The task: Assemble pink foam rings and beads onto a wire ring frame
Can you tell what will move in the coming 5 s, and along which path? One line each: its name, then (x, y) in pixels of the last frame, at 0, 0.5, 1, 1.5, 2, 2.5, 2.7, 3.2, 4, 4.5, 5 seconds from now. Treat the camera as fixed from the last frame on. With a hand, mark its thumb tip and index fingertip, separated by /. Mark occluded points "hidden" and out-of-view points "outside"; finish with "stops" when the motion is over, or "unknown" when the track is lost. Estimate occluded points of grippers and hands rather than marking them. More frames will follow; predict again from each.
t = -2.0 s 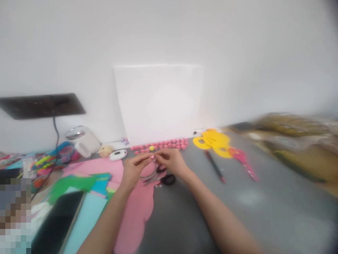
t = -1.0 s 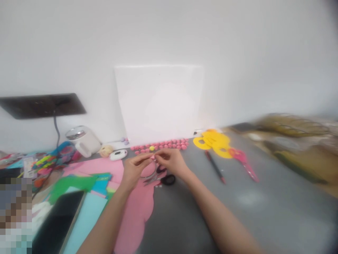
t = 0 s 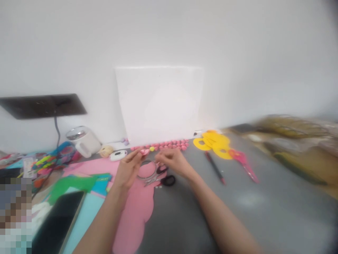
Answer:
small pink paper rose bead: (144, 152) (147, 153) (149, 155) (149, 155) (150, 156) stops
left hand: (143, 153)/(143, 149) (144, 153)/(146, 152) (147, 155)/(148, 152) (148, 155)/(149, 152) (148, 155)/(149, 153) (148, 156)/(149, 155) (148, 156)/(149, 155) (147, 156)/(148, 155) (148, 157)/(150, 155) (150, 159)/(152, 157) (151, 158)/(151, 155)
right hand: (156, 158)/(159, 164) (154, 157)/(161, 167) (155, 157)/(154, 156) (155, 157)/(152, 158) (156, 160)/(154, 163) (154, 161)/(152, 163) (153, 162)/(151, 163) (155, 161)/(151, 165) (155, 159)/(153, 160) (154, 157)/(152, 159) (153, 160)/(150, 159)

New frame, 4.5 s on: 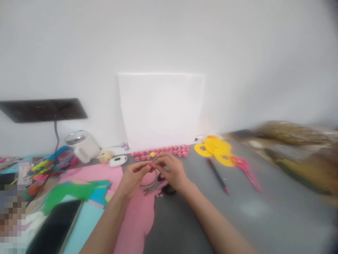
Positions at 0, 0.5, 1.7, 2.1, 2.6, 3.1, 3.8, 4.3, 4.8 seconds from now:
small pink paper rose bead: (152, 167) (151, 165) (154, 164) (153, 165) (165, 154) (194, 155) (192, 155) (189, 156) (189, 156)
black-handled scissors: (159, 186) (159, 186) (159, 186) (159, 186) (159, 186) (159, 186) (159, 186) (159, 186) (173, 192)
left hand: (151, 166)/(153, 163) (152, 165)/(152, 161) (151, 163)/(153, 162) (152, 164)/(152, 162) (147, 161)/(150, 163) (146, 161)/(147, 164) (146, 162)/(146, 162) (135, 158)/(139, 159) (145, 189)/(150, 189)
right hand: (156, 164)/(154, 166) (155, 166)/(152, 165) (154, 167)/(151, 162) (154, 169)/(149, 161) (164, 158)/(163, 153) (192, 156)/(191, 155) (189, 159)/(188, 154) (185, 173)/(180, 169) (181, 196)/(171, 183)

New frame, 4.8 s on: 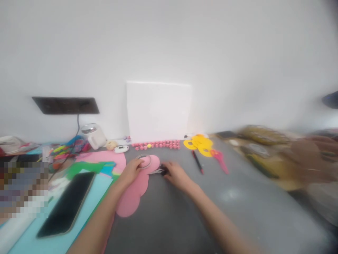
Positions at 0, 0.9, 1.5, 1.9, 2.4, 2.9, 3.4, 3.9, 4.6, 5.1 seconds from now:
black-handled scissors: (162, 171) (183, 174) (183, 174) (182, 177) (190, 174) stops
thin white ring: (144, 162) (135, 158) (148, 158) (136, 160) (143, 163) stops
stack of pink and red circles: (137, 186) (144, 171) (154, 180) (154, 181) (153, 185) (153, 179) (158, 170) (159, 169) (141, 157) (141, 159)
left hand: (142, 168)/(145, 168) (131, 165)/(134, 163) (146, 164)/(147, 162) (138, 163)/(140, 163) (147, 170)/(148, 164) (145, 167)/(145, 160) (150, 167)/(148, 161) (150, 165)/(152, 158) (142, 157)/(138, 155) (141, 159)/(137, 156)
right hand: (169, 176)/(162, 166) (151, 165)/(151, 158) (156, 171)/(155, 163) (180, 173)/(173, 170) (155, 189)/(159, 172) (155, 182)/(155, 172) (159, 175)/(162, 167) (163, 175)/(163, 161) (156, 175)/(154, 174) (143, 178)/(141, 177)

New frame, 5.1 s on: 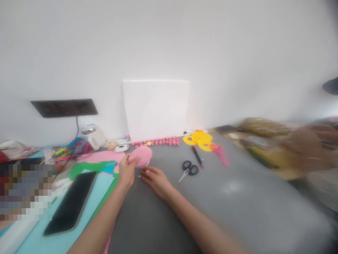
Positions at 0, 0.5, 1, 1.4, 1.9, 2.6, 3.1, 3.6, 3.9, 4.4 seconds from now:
stack of pink and red circles: (140, 157) (156, 165) (157, 164) (155, 169) (154, 175) (156, 180) (156, 175) stops
single red circle: hidden (156, 165) (157, 163) (155, 168) (154, 174) (156, 179) (156, 174) stops
left hand: (140, 156)/(136, 154) (148, 169)/(152, 169) (149, 159)/(155, 155) (153, 165)/(155, 161) (154, 169)/(153, 165) (159, 180)/(155, 159) (155, 185)/(154, 164) (154, 184)/(151, 164) (181, 185)/(174, 160) (160, 176)/(162, 158)
right hand: (142, 174)/(142, 174) (167, 156)/(158, 162) (167, 161)/(163, 153) (157, 174)/(160, 156) (172, 159)/(170, 155) (162, 175)/(162, 159) (169, 165)/(166, 152) (191, 169)/(182, 162) (194, 158)/(181, 157) (192, 168)/(181, 164)

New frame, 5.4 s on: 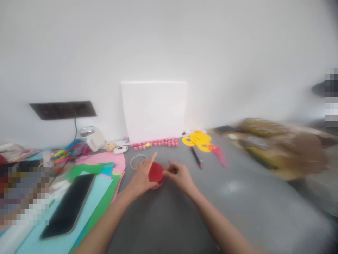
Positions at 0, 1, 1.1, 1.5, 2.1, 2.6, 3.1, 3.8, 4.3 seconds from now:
black-handled scissors: (173, 168) (171, 155) (170, 151) (162, 149) (159, 182) (165, 142) (155, 144) stops
single red circle: (155, 173) (144, 155) (142, 149) (137, 137) (144, 149) (151, 139) (140, 129) stops
left hand: (158, 183)/(156, 154) (144, 154)/(142, 154) (142, 150)/(139, 148) (137, 142)/(137, 146) (141, 151)/(139, 158) (151, 144)/(149, 144) (141, 139)/(141, 144) (143, 142)/(142, 147) (146, 144)/(145, 150)
right hand: (166, 173)/(169, 174) (168, 151)/(166, 151) (170, 147)/(167, 144) (157, 156)/(158, 151) (167, 183)/(157, 183) (157, 143)/(160, 140) (150, 148)/(149, 143) (147, 152)/(146, 148) (148, 148)/(146, 150)

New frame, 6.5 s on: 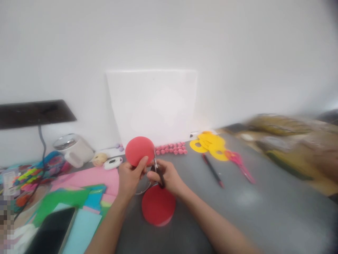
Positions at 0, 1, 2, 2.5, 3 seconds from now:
left hand: (146, 159)/(143, 173) (146, 159)/(142, 174) (147, 159)/(142, 174) (149, 160)/(148, 172) (152, 162)/(144, 178)

